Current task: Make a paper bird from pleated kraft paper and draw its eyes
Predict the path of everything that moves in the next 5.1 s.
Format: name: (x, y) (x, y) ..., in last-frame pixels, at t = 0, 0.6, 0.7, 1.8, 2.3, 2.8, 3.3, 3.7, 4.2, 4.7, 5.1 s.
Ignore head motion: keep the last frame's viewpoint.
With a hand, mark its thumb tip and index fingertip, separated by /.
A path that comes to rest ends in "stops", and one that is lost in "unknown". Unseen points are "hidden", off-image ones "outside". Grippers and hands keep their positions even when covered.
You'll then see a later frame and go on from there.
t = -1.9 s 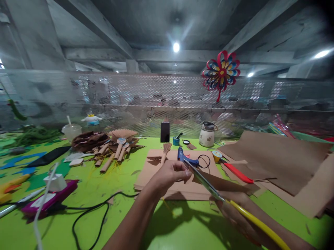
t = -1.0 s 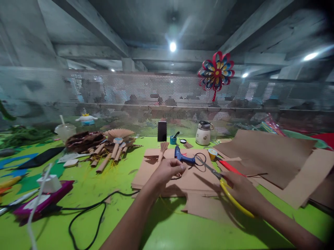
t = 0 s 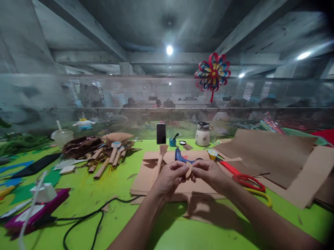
small kraft paper disc: (188, 172) (194, 174) (194, 174) (195, 174) (196, 174) (197, 174) (198, 177) (199, 176) (196, 176) (193, 175) (193, 176)
left hand: (190, 167)/(190, 169) (195, 171)/(194, 174) (195, 171)/(194, 173) (199, 178)/(202, 174) (199, 174)/(195, 176) (205, 179)/(197, 174) (206, 183)/(198, 183) (203, 182)/(194, 184) (194, 176)/(194, 180) (197, 176)/(192, 179) (195, 174)/(191, 178)
right hand: (191, 171)/(190, 174) (198, 175)/(197, 176) (199, 175)/(197, 176) (196, 172)/(198, 179) (197, 172)/(198, 176) (202, 164)/(197, 171) (197, 170)/(202, 176) (202, 159)/(206, 171) (196, 171)/(200, 177) (196, 173)/(198, 179) (195, 175)/(198, 179)

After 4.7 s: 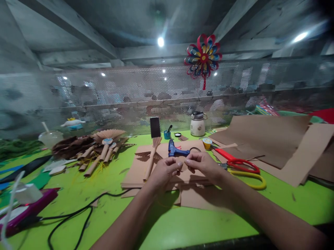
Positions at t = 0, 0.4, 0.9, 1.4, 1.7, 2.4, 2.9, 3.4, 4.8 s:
small kraft paper disc: (182, 163) (182, 165) (182, 166) (181, 166) (181, 166) (181, 163) (181, 162) (175, 158) (181, 166)
left hand: (185, 163)/(182, 167) (183, 162)/(181, 166) (184, 162)/(181, 166) (185, 168)/(181, 165) (185, 167)/(179, 167) (185, 167)/(180, 167) (184, 164)/(182, 165) (180, 163)/(176, 162) (179, 165)/(181, 163)

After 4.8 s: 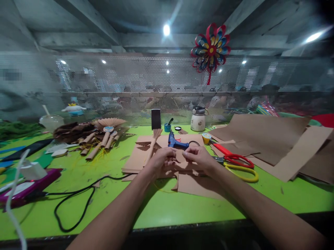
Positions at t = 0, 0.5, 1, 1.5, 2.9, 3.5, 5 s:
small kraft paper disc: (180, 156) (182, 155) (177, 148) (172, 145) (181, 156) (183, 156) (183, 153)
left hand: (178, 154)/(179, 153) (185, 161)/(186, 148) (181, 153)/(179, 142) (176, 148)/(172, 140) (184, 160)/(185, 149) (187, 155)/(186, 151) (185, 154)/(179, 156)
right hand: (182, 153)/(186, 159) (183, 151)/(187, 156) (185, 147)/(186, 156) (191, 186)/(192, 181) (188, 137)/(190, 144) (183, 150)/(188, 158) (189, 148)/(186, 152)

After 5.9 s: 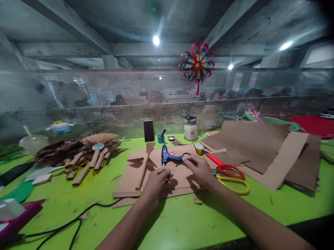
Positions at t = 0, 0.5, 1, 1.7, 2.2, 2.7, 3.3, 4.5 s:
small kraft paper disc: (170, 169) (170, 169) (171, 168) (170, 168) (178, 172) (162, 154) (177, 173) (177, 179)
left hand: (173, 170)/(171, 175) (174, 169)/(171, 176) (178, 174)/(172, 174) (173, 168)/(170, 176) (181, 176)/(178, 181) (170, 159)/(166, 161) (177, 181)/(174, 163) (177, 187)/(176, 171)
right hand: (186, 161)/(184, 164) (186, 161)/(185, 164) (188, 162)/(186, 162) (186, 163)/(184, 164) (179, 170)/(181, 176) (181, 167)/(185, 174) (178, 170)/(183, 176) (180, 167)/(183, 180)

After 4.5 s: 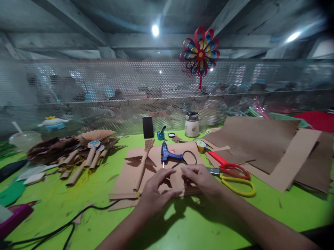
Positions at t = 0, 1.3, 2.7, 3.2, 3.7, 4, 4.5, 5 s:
small kraft paper disc: (177, 181) (178, 181) (182, 186) (176, 181) (170, 174) (165, 168) (169, 220) (179, 215)
small blue paint jar: (161, 136) (161, 136) (160, 136) (160, 137) (176, 130) (190, 194) (189, 213) (184, 183)
black pen with blue tip: (163, 129) (163, 129) (163, 131) (164, 131) (186, 123) (204, 187) (201, 207) (191, 172)
left hand: (178, 191)/(177, 173) (181, 185)/(177, 188) (177, 185)/(176, 195) unknown
right hand: (181, 168)/(185, 182) (177, 176)/(184, 182) (162, 133)/(163, 133) (159, 132)/(159, 131) (178, 130)/(181, 126) (193, 197)/(191, 181) (191, 219)/(186, 196) (183, 186)/(182, 173)

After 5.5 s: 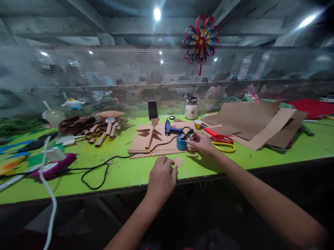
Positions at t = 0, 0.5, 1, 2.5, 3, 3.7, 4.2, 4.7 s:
black pen with blue tip: (187, 134) (189, 128) (190, 127) (187, 146) stops
left hand: (175, 166)/(175, 165) (185, 180)/(181, 165) stops
right hand: (186, 141)/(186, 136) (187, 126)/(189, 130) (190, 124)/(193, 129) (187, 146)/(186, 146) stops

